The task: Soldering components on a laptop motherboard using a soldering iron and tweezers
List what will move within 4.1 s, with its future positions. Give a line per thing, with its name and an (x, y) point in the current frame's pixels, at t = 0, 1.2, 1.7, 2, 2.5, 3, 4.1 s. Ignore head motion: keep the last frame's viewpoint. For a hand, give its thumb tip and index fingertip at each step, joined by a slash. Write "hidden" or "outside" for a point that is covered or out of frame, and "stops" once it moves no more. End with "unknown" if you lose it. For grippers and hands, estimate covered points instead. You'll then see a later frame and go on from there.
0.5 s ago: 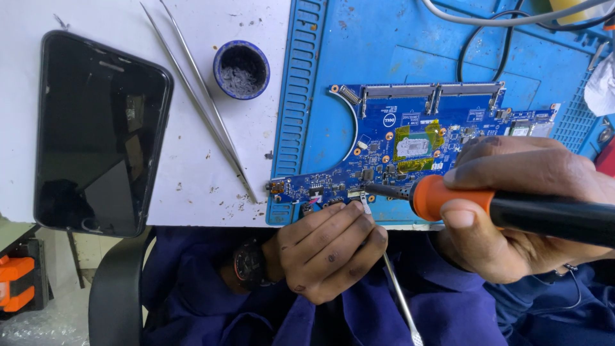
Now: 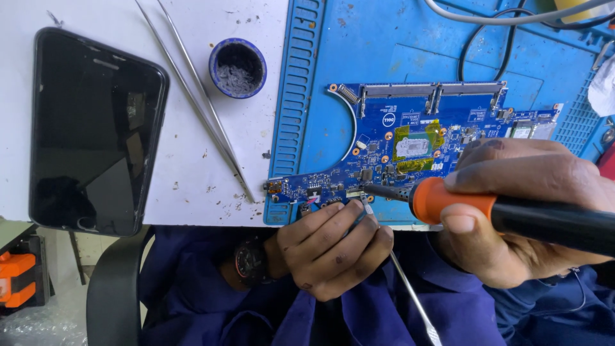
thin metal spatula tool: (406, 282) (401, 281) (401, 278) (404, 277) (389, 283) stops
left hand: (384, 238)/(389, 231) (382, 232)/(388, 228) (379, 225)/(385, 227) (379, 230)/(384, 225) stops

